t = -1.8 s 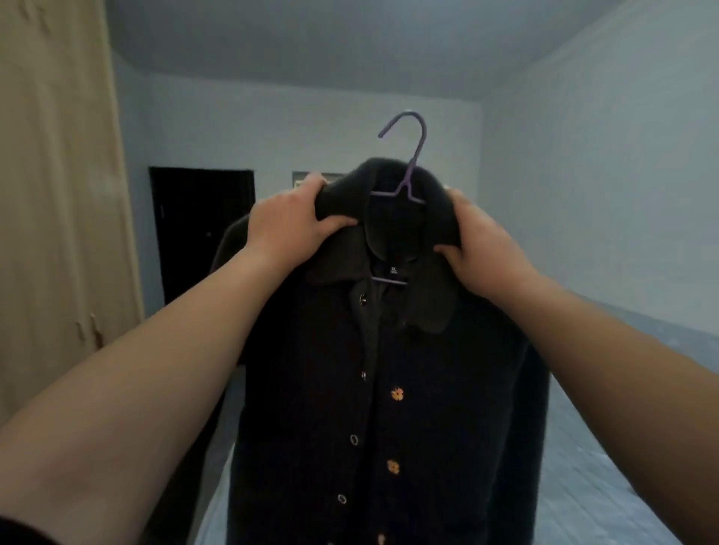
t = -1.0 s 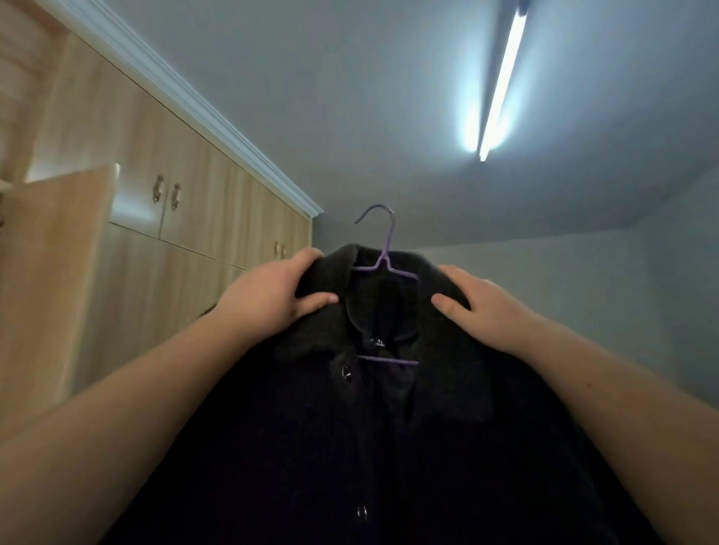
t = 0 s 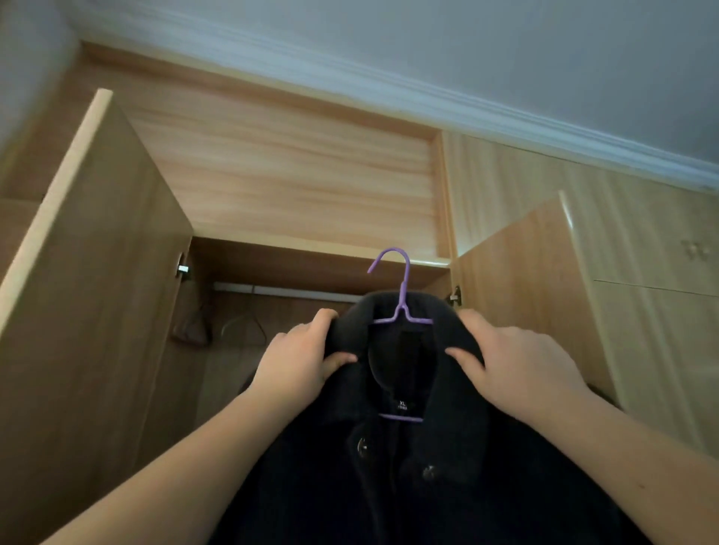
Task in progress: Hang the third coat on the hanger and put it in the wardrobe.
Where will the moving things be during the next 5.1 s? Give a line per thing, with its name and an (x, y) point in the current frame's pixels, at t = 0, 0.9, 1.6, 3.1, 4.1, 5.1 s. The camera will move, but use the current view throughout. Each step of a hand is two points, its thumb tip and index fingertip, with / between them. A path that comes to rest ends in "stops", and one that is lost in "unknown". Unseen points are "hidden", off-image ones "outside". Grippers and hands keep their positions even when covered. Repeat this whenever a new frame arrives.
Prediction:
black coat on purple hanger: (399, 478) (322, 405) (335, 374) (332, 440) stops
left hand: (356, 350)/(337, 315) (293, 342)/(287, 315) (288, 327)/(284, 307) (266, 425)/(265, 403) (280, 489)/(277, 465) outside
right hand: (449, 341)/(455, 313) (354, 331)/(360, 324) (347, 317)/(356, 312) (268, 468)/(265, 447) (301, 482)/(294, 462) outside

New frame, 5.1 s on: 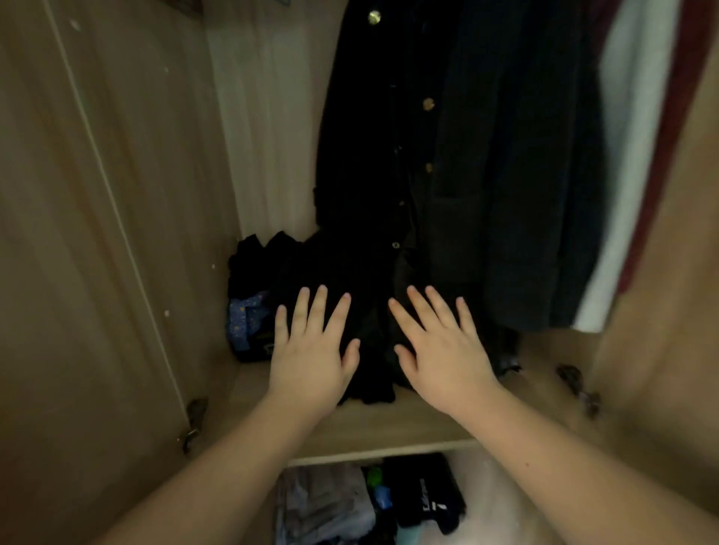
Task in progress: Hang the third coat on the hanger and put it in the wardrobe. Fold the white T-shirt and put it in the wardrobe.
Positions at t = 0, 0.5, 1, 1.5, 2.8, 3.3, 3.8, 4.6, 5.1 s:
left hand: (354, 339)/(345, 293) outside/(695, 534) unknown
right hand: (400, 345)/(396, 298) outside unknown

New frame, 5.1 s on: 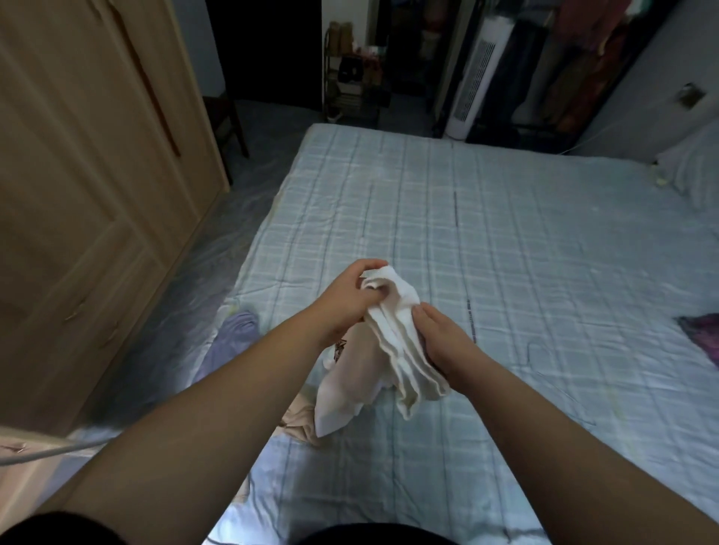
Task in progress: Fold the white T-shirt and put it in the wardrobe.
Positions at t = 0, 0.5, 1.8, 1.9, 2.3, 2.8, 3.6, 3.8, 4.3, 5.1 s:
white long-sleeved shirt with mandala print: (376, 348) (404, 338) (514, 133) (517, 136) (491, 282) (460, 375) (448, 393) (448, 393) (448, 393) (469, 367)
left hand: (386, 290)/(388, 266) (416, 288)/(409, 279) (516, 3)/(508, 2) (519, 22)/(510, 18) (447, 292)/(457, 284) (402, 464)/(428, 451) (469, 413)/(477, 391) (500, 368)/(505, 348) (507, 316)/(508, 301) (607, 361)/(599, 344)
right hand: (414, 304)/(399, 308) (489, 305)/(477, 295) outside outside (625, 311)/(622, 294) (584, 505)/(568, 487) (596, 454)/(582, 425) (590, 399)/(581, 375) (544, 310)/(545, 305) (680, 373)/(683, 364)

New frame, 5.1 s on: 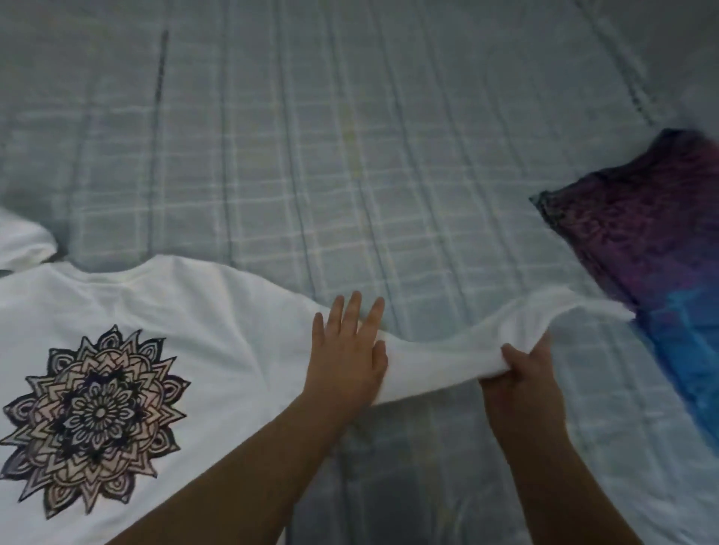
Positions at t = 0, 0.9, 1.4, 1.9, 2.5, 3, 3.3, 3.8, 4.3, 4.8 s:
white long-sleeved shirt with mandala print: (129, 416) (190, 416) (213, 404) (175, 428) (152, 457) (177, 443) (182, 436) (138, 406) (52, 406) (87, 404)
left hand: (379, 340)/(376, 299) (495, 391)/(491, 349) (489, 389)/(485, 350) (457, 359)/(449, 319) (17, 403)/(29, 350) outside outside outside outside outside
right hand: (504, 335)/(513, 311) (609, 360)/(555, 361) (582, 367)/(579, 372) (591, 326)/(589, 331) (41, 341)/(59, 343) outside outside (20, 259)/(70, 231) outside outside

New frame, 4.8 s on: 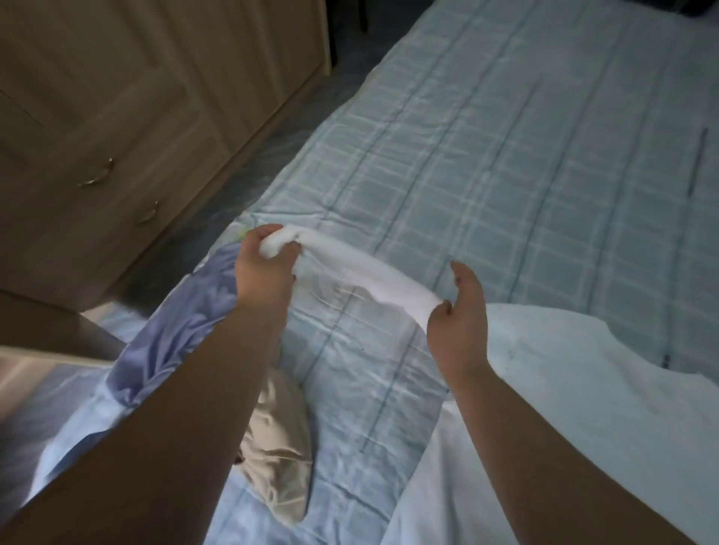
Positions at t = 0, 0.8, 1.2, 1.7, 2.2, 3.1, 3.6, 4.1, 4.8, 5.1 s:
white long-sleeved shirt with mandala print: (573, 449) (541, 453) (571, 424) (596, 455) (549, 457) (473, 419) (517, 462) (597, 526) (577, 532) outside
left hand: (294, 249)/(286, 236) (250, 289)/(237, 259) (343, 261)/(320, 211) (422, 306)/(421, 293) (304, 298)/(289, 299) (195, 352)/(179, 354) (268, 306)/(251, 318) (593, 425)/(580, 390) outside outside
right hand: (450, 310)/(456, 264) (413, 362)/(410, 306) (428, 327)/(437, 293) (491, 315)/(483, 302) (362, 355)/(359, 314) (296, 372)/(310, 340) (329, 374)/(342, 333) (590, 495)/(614, 429) outside outside

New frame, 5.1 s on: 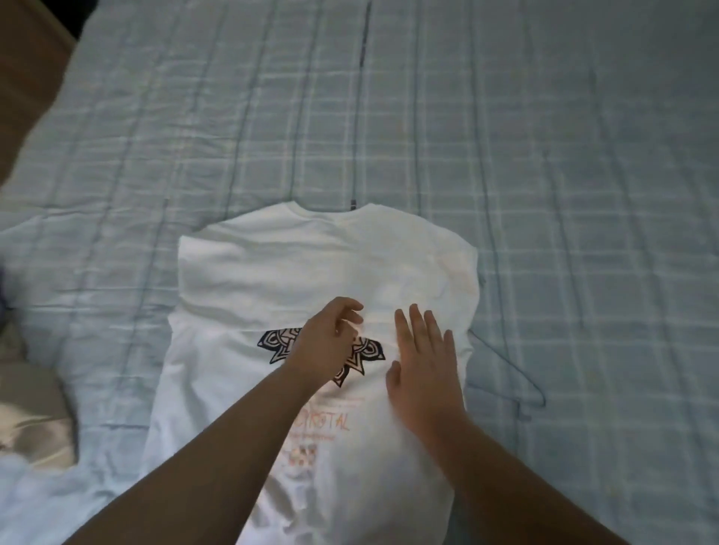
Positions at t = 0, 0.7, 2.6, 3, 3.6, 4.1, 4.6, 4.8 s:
white long-sleeved shirt with mandala print: (320, 371) (320, 371) hidden (314, 314) stops
left hand: (343, 324)/(363, 310) (151, 508)/(133, 483) unknown
right hand: (397, 369)/(401, 315) outside/(384, 504) unknown

